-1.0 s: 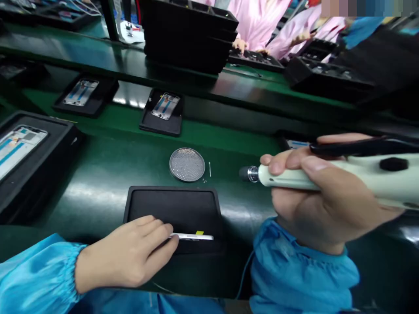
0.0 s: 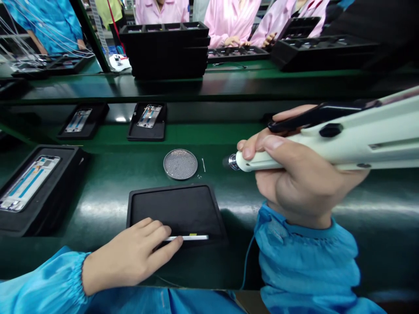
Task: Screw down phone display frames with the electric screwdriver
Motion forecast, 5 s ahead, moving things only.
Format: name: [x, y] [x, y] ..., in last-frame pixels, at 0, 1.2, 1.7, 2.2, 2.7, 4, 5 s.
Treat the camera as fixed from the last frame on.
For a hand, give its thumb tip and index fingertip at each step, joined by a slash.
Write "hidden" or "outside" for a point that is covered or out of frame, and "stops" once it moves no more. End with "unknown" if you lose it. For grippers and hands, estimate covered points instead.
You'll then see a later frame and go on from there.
white electric screwdriver: [344, 140] [366, 136] [361, 132] [350, 135] [320, 132] [185, 157] [185, 157]
phone display frame with yellow tab: [172, 238] [170, 236] [170, 236] [170, 237] [170, 229] [133, 225] [129, 225]
left hand: [165, 247]/[181, 237] [159, 243]/[184, 236] [160, 244]/[184, 236] [160, 242]/[184, 235] [160, 231]/[177, 226] [118, 202]/[121, 214] [120, 204]/[130, 212]
right hand: [266, 139]/[295, 124] [268, 138]/[286, 119] [265, 138]/[286, 121] [261, 139]/[282, 122] [249, 135]/[267, 122] [163, 199]/[167, 200] [161, 200]/[145, 199]

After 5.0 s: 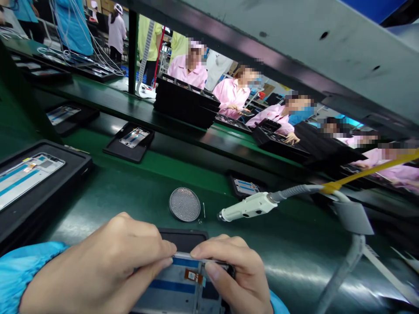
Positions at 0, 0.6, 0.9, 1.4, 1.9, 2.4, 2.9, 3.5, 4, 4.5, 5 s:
phone display frame with yellow tab: [175, 284] [175, 282] [175, 283] [177, 280] [177, 282] [175, 273] [174, 271] [172, 273] [174, 274] stops
left hand: [164, 255]/[177, 267] [162, 252]/[180, 259] [163, 253]/[180, 261] [163, 252]/[177, 259] [163, 252]/[176, 261] [167, 244]/[177, 254] [167, 239]/[176, 250] [168, 241]/[175, 253] [168, 245]/[183, 250] [167, 245]/[182, 251] [162, 250]/[179, 261]
right hand: [205, 259]/[190, 254] [207, 258]/[193, 252] [206, 257]/[194, 255] [209, 257]/[200, 253] [213, 259]/[204, 256] [206, 250]/[201, 249] [204, 245]/[200, 242] [201, 247]/[189, 246] [204, 250]/[192, 247] [204, 250]/[191, 249] [201, 263]/[186, 253]

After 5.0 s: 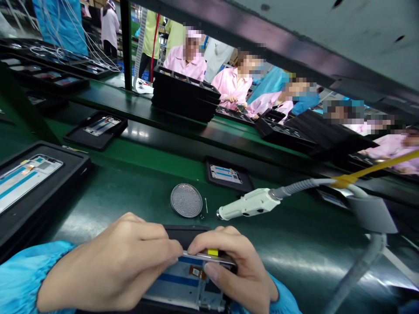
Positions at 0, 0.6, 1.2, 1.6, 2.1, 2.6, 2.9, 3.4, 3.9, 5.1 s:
phone display frame with yellow tab: [178, 279] [178, 282] [180, 277] [182, 246] [185, 262] [184, 266] [182, 269] [183, 263] [181, 266] [185, 260]
left hand: [163, 252]/[181, 262] [168, 252]/[176, 265] [167, 248]/[190, 257] [163, 231]/[192, 227] [164, 241]/[199, 236] [167, 255]/[206, 246] [166, 261]/[209, 251] [161, 244]/[188, 247] [156, 247]/[166, 271] [161, 240]/[148, 260]
right hand: [204, 263]/[188, 254] [200, 260]/[185, 258] [207, 256]/[204, 238] [212, 230]/[204, 245] [218, 241]/[214, 255] [213, 243]/[212, 258] [211, 248]/[213, 262] [214, 244]/[210, 258] [212, 244]/[212, 259] [214, 239]/[217, 253]

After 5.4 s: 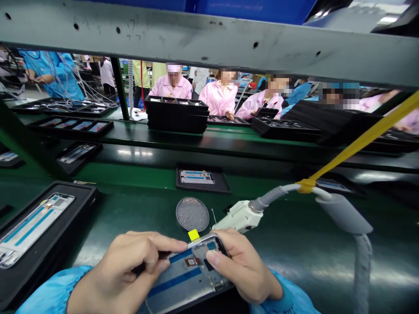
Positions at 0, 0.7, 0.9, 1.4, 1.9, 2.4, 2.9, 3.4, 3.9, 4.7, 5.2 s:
phone display frame with yellow tab: [181, 276] [178, 280] [177, 279] [180, 277] [179, 277] [169, 292] [171, 298] stops
left hand: [162, 257]/[147, 276] [154, 265]/[151, 284] [157, 261]/[149, 276] [161, 257]/[147, 269] [159, 264]/[148, 281] [160, 266]/[170, 271] [163, 269]/[175, 277] [164, 267]/[172, 277] [164, 269]/[170, 283] stops
right hand: [206, 252]/[214, 266] [202, 254]/[213, 267] [202, 253]/[211, 266] [203, 251]/[212, 266] [204, 251]/[211, 267] [209, 267]/[203, 248] [199, 270]/[202, 273] [199, 265]/[201, 267] [199, 271]/[193, 275] [199, 265]/[196, 268] [199, 267]/[197, 273]

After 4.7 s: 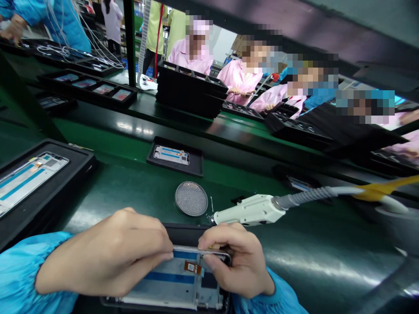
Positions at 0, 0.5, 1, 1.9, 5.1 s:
white electric screwdriver: [251, 211] [251, 211] [251, 211] [251, 211] [263, 182]
phone display frame with yellow tab: [170, 277] [171, 278] [172, 275] [176, 263] [171, 275]
left hand: [166, 249]/[173, 263] [166, 252]/[170, 264] [167, 247]/[172, 260] [177, 240]/[178, 246] [160, 283]/[164, 272]
right hand: [203, 250]/[199, 252] [203, 251]/[199, 256] [203, 248]/[200, 253] [252, 236]/[287, 231] [232, 179]/[241, 174]

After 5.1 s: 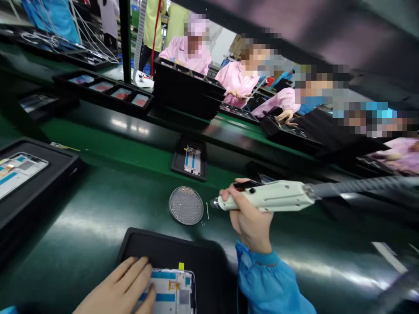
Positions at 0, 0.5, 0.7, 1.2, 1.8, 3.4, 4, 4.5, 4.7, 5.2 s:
white electric screwdriver: [265, 196] [228, 182] [227, 181] [249, 192] [207, 238] [336, 261] [394, 285] [386, 277] stops
phone display frame with yellow tab: [160, 294] [168, 280] [169, 277] [169, 269] [169, 267] [176, 286] [182, 298] stops
left hand: [148, 305]/[153, 290] [162, 282]/[170, 270] [164, 284]/[171, 270] [168, 288]/[169, 262] [166, 290]/[167, 265] [162, 300]/[178, 289] [164, 308]/[181, 299] [163, 306]/[188, 297] [164, 308]/[189, 298] [160, 307]/[188, 298]
right hand: [229, 188]/[239, 182] [202, 178]/[207, 173] [202, 179]/[207, 175] [218, 184]/[222, 176] [188, 234]/[187, 220] [288, 231]/[306, 224] [307, 241]/[331, 240] [308, 237]/[321, 234] [305, 238]/[322, 233] [302, 233]/[326, 235]

